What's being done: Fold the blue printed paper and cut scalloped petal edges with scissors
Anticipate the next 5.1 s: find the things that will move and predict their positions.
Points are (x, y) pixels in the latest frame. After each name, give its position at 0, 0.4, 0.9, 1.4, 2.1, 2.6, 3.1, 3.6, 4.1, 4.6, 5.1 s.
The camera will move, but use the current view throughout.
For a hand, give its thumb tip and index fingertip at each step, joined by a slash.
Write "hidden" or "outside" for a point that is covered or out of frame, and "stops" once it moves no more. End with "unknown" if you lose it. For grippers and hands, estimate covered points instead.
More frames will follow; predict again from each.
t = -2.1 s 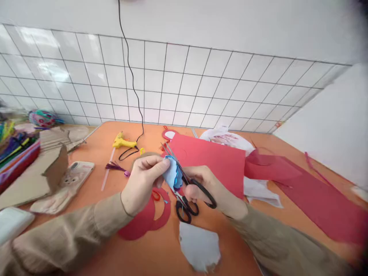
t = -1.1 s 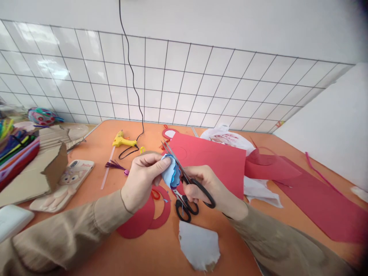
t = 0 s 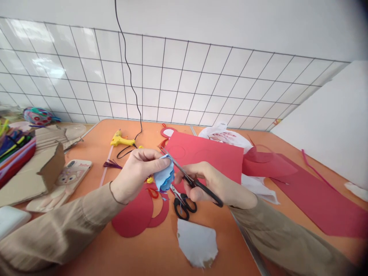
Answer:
blue floral printed paper: (164, 173) (164, 171) (146, 139) (167, 161) (168, 152) (164, 146) (169, 156) (169, 163) (175, 165) (178, 162) (172, 160)
black-handled scissors: (190, 179) (190, 168) (181, 187) (168, 198) (163, 199) (158, 200) (159, 204) (156, 206) (159, 210) stops
left hand: (174, 159)/(168, 174) (174, 158)/(167, 171) (149, 129)/(144, 141) (176, 149)/(164, 165) (170, 142)/(166, 152) (161, 136)/(162, 143) (168, 145)/(163, 156) (170, 152)/(164, 160) (177, 160)/(173, 164) (180, 160)/(179, 166) (176, 160)/(173, 159)
right hand: (191, 198)/(181, 189) (188, 181)/(177, 174) (166, 201)/(173, 180) (177, 215)/(169, 195) (170, 212)/(171, 201) (166, 213)/(163, 199) (164, 217)/(165, 203) (167, 215)/(168, 218) (169, 175)/(176, 169) (181, 165)/(181, 167) (181, 164)/(178, 164)

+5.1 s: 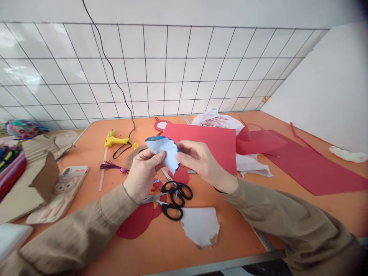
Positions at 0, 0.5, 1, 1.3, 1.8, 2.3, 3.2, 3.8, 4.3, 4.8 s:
blue floral printed paper: (165, 152) (170, 156) (167, 153) (168, 154) (169, 149) (170, 148) (170, 151) (174, 148) (176, 152) (174, 156)
left hand: (169, 151)/(166, 151) (164, 146)/(168, 153) (160, 147)/(165, 142) (160, 147)/(166, 144) (135, 132)/(164, 135) (135, 133)/(163, 135) (149, 143)/(161, 142) (166, 150)/(169, 150) (172, 153)/(171, 159) (173, 157)/(169, 164)
right hand: (173, 154)/(172, 155) (174, 150)/(178, 156) (179, 145)/(183, 150) (178, 143)/(183, 149) (181, 139)/(185, 145) (181, 138)/(183, 144) (181, 137)/(184, 145) (184, 133)/(179, 148) (178, 149)/(179, 151) (176, 151)/(176, 153)

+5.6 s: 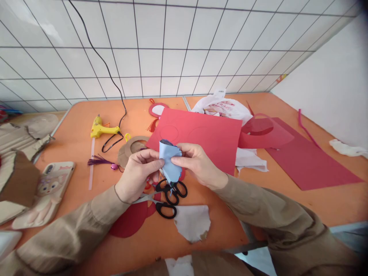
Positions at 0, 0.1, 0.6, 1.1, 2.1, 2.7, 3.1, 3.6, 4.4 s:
blue floral printed paper: (170, 160) (169, 160) (169, 169) (168, 164) (167, 162) (162, 156) (162, 156) (160, 155) (159, 155)
left hand: (168, 160)/(163, 161) (166, 159)/(162, 158) (160, 155)/(163, 162) (163, 161)/(161, 150) (165, 156)/(162, 166) (159, 151)/(155, 162) (158, 150)/(152, 162) (157, 150)/(153, 160) (155, 150)/(151, 160)
right hand: (171, 159)/(171, 158) (172, 159)/(172, 156) (174, 164)/(169, 164) (180, 148)/(167, 154) (164, 167)/(170, 163) (166, 160)/(167, 165) (169, 153)/(172, 166) (167, 159)/(169, 168) (169, 161)/(167, 161)

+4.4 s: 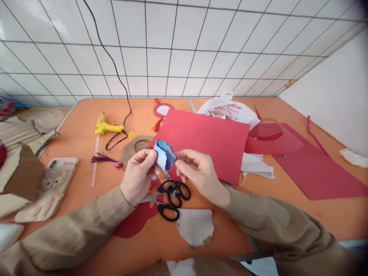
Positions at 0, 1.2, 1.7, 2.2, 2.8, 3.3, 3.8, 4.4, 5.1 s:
blue floral printed paper: (165, 156) (169, 157) (166, 154) (163, 151) (168, 158) (169, 157) (167, 157) (167, 158) (170, 169)
left hand: (161, 151)/(157, 160) (170, 157)/(168, 164) (166, 154)/(163, 162) (165, 152)/(162, 158) (165, 149)/(170, 165) (171, 157)/(169, 163) (171, 159)/(170, 161) (164, 160)/(170, 162) (169, 157)/(179, 188)
right hand: (175, 162)/(172, 162) (174, 156)/(183, 168) (179, 149)/(173, 150) (177, 156)/(179, 153) (174, 163)/(173, 170) (173, 164)/(174, 170) (174, 169)/(172, 172) (174, 169)/(171, 173) (175, 166)/(187, 176)

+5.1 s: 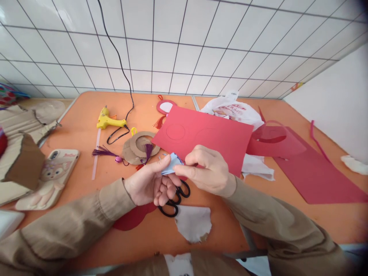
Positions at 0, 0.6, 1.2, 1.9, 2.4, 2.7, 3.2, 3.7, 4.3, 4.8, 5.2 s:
blue floral printed paper: (172, 165) (169, 164) (163, 157) (165, 159) (165, 157) (169, 154) (168, 154) (173, 153) (168, 158) stops
left hand: (171, 153)/(180, 184) (181, 174)/(176, 179) (176, 162)/(172, 164) (179, 165)/(172, 168) (179, 166)/(173, 169) (175, 161)/(169, 156) (178, 161)/(173, 156) (170, 167)/(170, 145) (165, 166)/(161, 169) (167, 167)/(165, 166) (173, 165)/(163, 170)
right hand: (178, 163)/(189, 173) (181, 177)/(179, 187) (172, 172)/(177, 165) (175, 165)/(178, 170) (176, 162)/(181, 168) (178, 158)/(183, 164) (179, 159)/(184, 166) (180, 159)/(187, 166) (181, 161)/(180, 168) (181, 157)/(186, 164) (181, 157)/(186, 164)

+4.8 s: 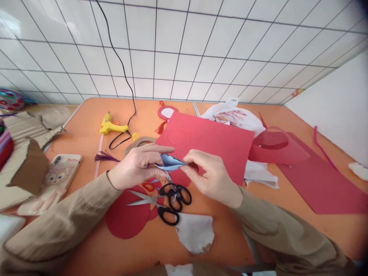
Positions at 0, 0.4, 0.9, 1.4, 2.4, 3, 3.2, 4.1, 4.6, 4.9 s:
blue floral printed paper: (171, 163) (171, 163) (173, 165) (173, 163) (172, 162) (170, 159) (169, 164) (167, 168) (169, 169) (166, 174)
left hand: (169, 173)/(166, 172) (174, 171)/(164, 176) (174, 168)/(156, 178) (170, 165)/(157, 174) (176, 169)/(173, 159) (158, 144)/(167, 160) (166, 158)/(166, 169) (162, 171)/(168, 169) (160, 170)/(170, 167) (167, 175)/(175, 170)
right hand: (183, 164)/(187, 171) (182, 163)/(188, 170) (177, 165)/(181, 167) (178, 164)/(183, 165) (179, 163)/(185, 166) (182, 164)/(185, 171) (182, 167)/(180, 173) (181, 169)/(179, 174) (180, 169)/(179, 174) (178, 175)/(172, 180)

